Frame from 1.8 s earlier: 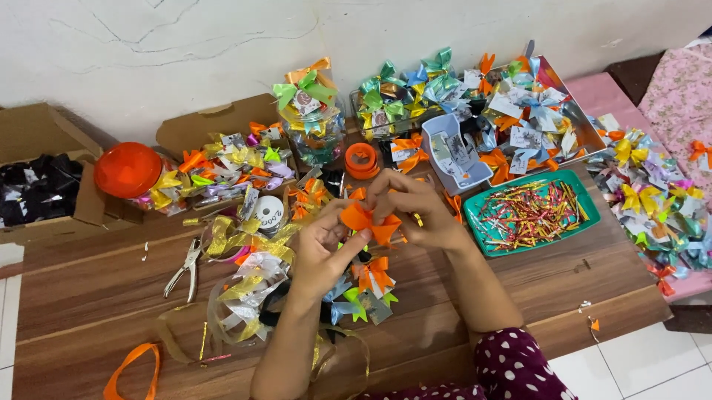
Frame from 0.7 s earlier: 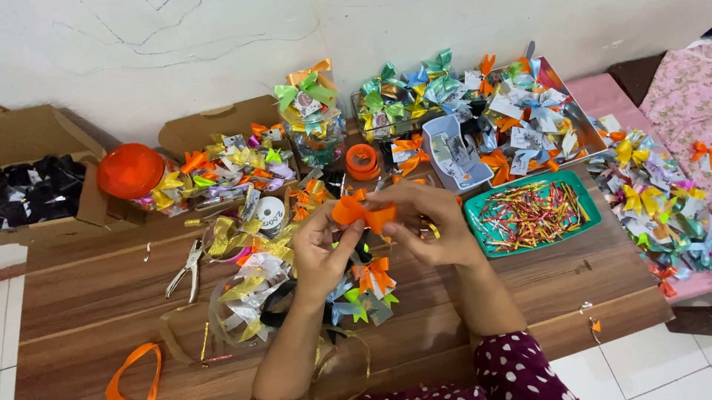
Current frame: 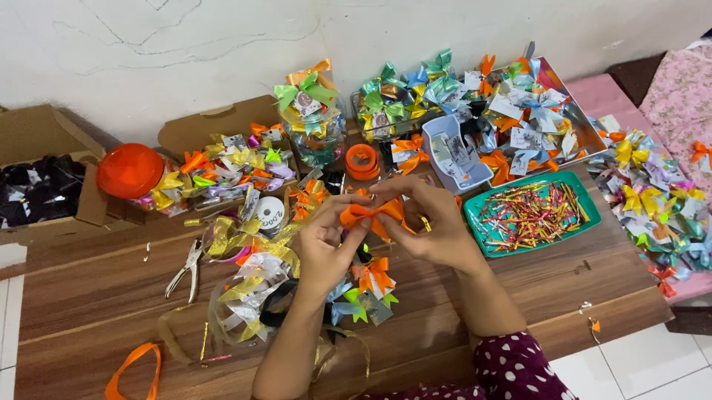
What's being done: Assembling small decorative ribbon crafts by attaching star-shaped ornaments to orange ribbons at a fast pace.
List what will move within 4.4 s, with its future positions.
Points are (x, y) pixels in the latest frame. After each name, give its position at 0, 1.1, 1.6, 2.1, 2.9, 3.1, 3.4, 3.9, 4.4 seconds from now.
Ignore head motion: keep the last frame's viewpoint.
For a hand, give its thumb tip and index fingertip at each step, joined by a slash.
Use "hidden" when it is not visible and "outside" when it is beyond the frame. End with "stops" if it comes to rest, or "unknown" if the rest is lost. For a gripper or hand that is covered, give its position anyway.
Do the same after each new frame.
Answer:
orange ribbon bow: (372, 216) (372, 215) (371, 217) (356, 203) (377, 216) (375, 215) (366, 212) (361, 208) (370, 211)
gold twist tie: (426, 223) (430, 213) (421, 213) hidden hidden hidden (369, 208) (360, 205) (376, 215)
left hand: (369, 216)/(368, 206) (367, 217)/(364, 205) (371, 216)/(368, 210) (353, 208)/(353, 203) (369, 220)/(376, 221) (368, 215)/(374, 219) (355, 211)/(366, 212) (355, 212)/(353, 207) (363, 215)/(364, 211)
right hand: (380, 213)/(367, 188) (372, 208)/(369, 202) (373, 207)/(368, 205) (414, 182)/(414, 150) (388, 211)/(389, 202) (381, 210)/(372, 206) (379, 209)/(377, 207) (376, 209)/(374, 209) (378, 234)/(387, 226)

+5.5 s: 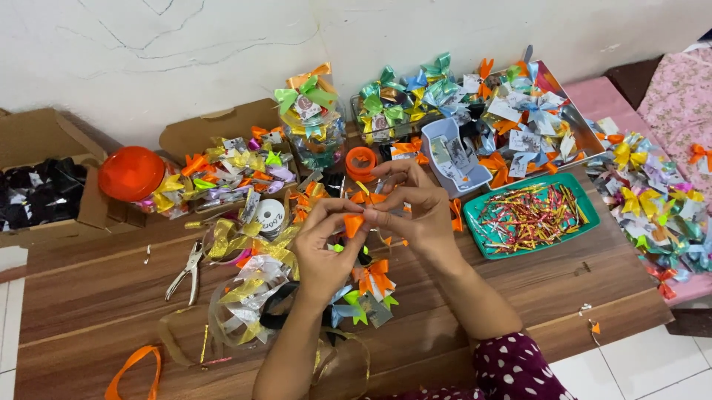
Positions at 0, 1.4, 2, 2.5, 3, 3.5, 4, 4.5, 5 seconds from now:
orange ribbon bow: (363, 212) (334, 203) (343, 207) (341, 210) (340, 203) (351, 216) (359, 222) stops
gold twist tie: (365, 193) (330, 203) (341, 217) (338, 210) (339, 202) hidden hidden hidden (357, 223)
left hand: (369, 216)/(366, 215) (334, 209)/(335, 210) (336, 208)/(336, 204) (336, 217)/(334, 209) (339, 213)/(334, 206) (360, 216)/(358, 209) (372, 220)/(371, 210) (379, 226)/(375, 217) (357, 230)/(351, 225)
right hand: (364, 212)/(371, 210) (333, 220)/(356, 198) (357, 236)/(345, 239) (357, 224)/(376, 177) (369, 206)/(361, 216) (362, 212)/(352, 215) (368, 209)/(364, 217) (372, 208)/(366, 218) (360, 233)/(368, 228)

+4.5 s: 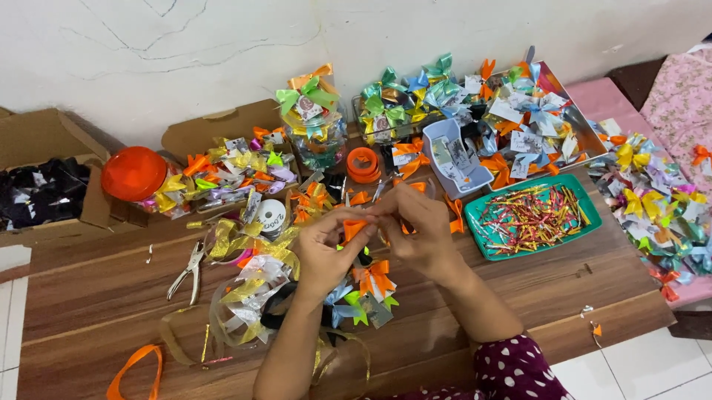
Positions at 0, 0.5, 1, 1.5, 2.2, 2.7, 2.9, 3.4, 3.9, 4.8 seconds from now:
gold twist tie: hidden (357, 223) (363, 221) (370, 222) (373, 222) (368, 223) (371, 222) (358, 220) hidden hidden
left hand: (379, 226)/(375, 217) (357, 230)/(351, 224) (363, 224)/(353, 217) (372, 222)/(365, 216) (374, 232)/(371, 221) (373, 228)/(369, 216) (369, 231)/(369, 219) (359, 223)/(356, 215) (370, 230)/(365, 221) (364, 225)/(358, 216)
right hand: (372, 208)/(366, 218) (360, 233)/(368, 228) (367, 219)/(372, 221) (371, 212)/(368, 215) (374, 214)/(369, 217) (376, 208)/(373, 215) (373, 211)/(367, 217) (372, 243)/(369, 247) (379, 219)/(368, 225) (376, 223)/(361, 222)

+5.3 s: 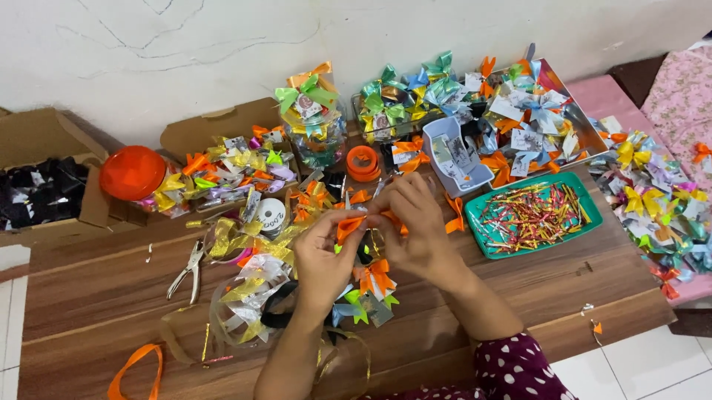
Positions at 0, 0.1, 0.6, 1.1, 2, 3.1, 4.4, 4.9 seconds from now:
orange ribbon bow: (365, 222) (364, 223) (347, 213) (357, 227) (374, 230) (375, 231) (378, 237) (389, 247)
gold twist tie: hidden hidden hidden hidden (373, 219) (376, 223) (380, 231) (386, 236)
left hand: (364, 223)/(365, 214) (362, 223)/(361, 213) (354, 215)/(352, 203) (368, 228)/(367, 223) (375, 227)/(377, 221) (372, 234)/(374, 224) (373, 236)/(376, 239) (386, 248)/(388, 239)
right hand: (366, 209)/(368, 218) (366, 212)/(367, 216) (367, 220)/(359, 224) (366, 212)/(367, 218) (372, 206)/(367, 214) (374, 234)/(371, 187) (372, 217)/(377, 217) (380, 224)/(378, 220)

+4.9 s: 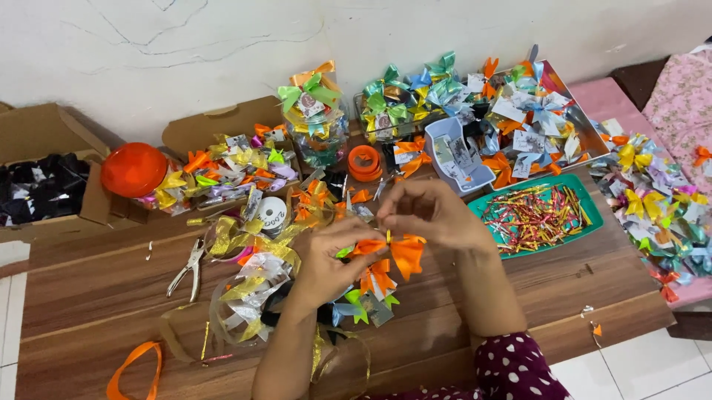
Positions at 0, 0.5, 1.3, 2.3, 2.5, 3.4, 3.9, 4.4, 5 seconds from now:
orange ribbon bow: (390, 247) (345, 202) (327, 218) (364, 238) (347, 218) (352, 224) (356, 225) (361, 224) (350, 219)
gold twist tie: (388, 236) (342, 201) hidden (362, 228) (346, 212) (356, 219) (359, 223) (354, 221) (348, 218)
left hand: (388, 248)/(390, 239) (341, 204)/(339, 206) (328, 208)/(329, 207) (360, 233)/(362, 230) (346, 217)/(346, 213) (352, 227)/(346, 212) (358, 227)/(353, 219) (363, 226)/(362, 220) (349, 221)/(346, 218)
right hand: (383, 224)/(380, 220) (349, 216)/(340, 204) (358, 229)/(355, 230) (363, 216)/(362, 213) (351, 215)/(350, 220) (373, 212)/(362, 217) (366, 224)/(363, 215) (381, 216)/(374, 229) (360, 229)/(361, 225)

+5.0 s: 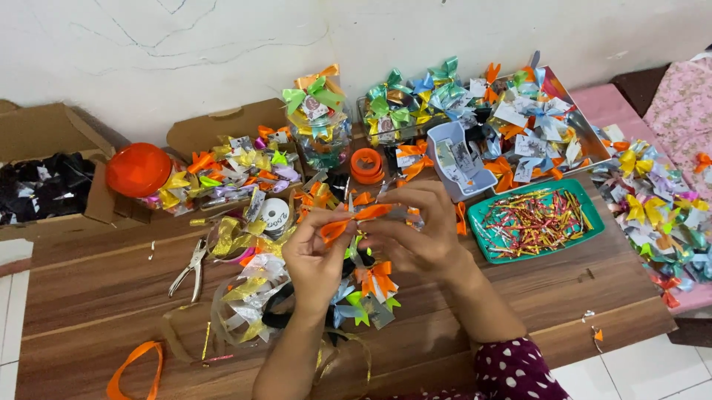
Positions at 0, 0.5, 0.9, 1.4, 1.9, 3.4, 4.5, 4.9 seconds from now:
left hand: (353, 223)/(350, 219) (365, 226)/(361, 218) (362, 224)/(360, 214) (350, 209)/(350, 214) (362, 216)/(359, 215) (363, 218)/(364, 216) (343, 215)/(343, 208) (351, 217)/(346, 207)
right hand: (364, 230)/(365, 226) (374, 235)/(363, 228) (381, 223)/(379, 191) (370, 222)/(370, 190) (373, 219)/(373, 216) (369, 214)/(369, 227) (485, 166)/(493, 156) (487, 153)/(491, 152)

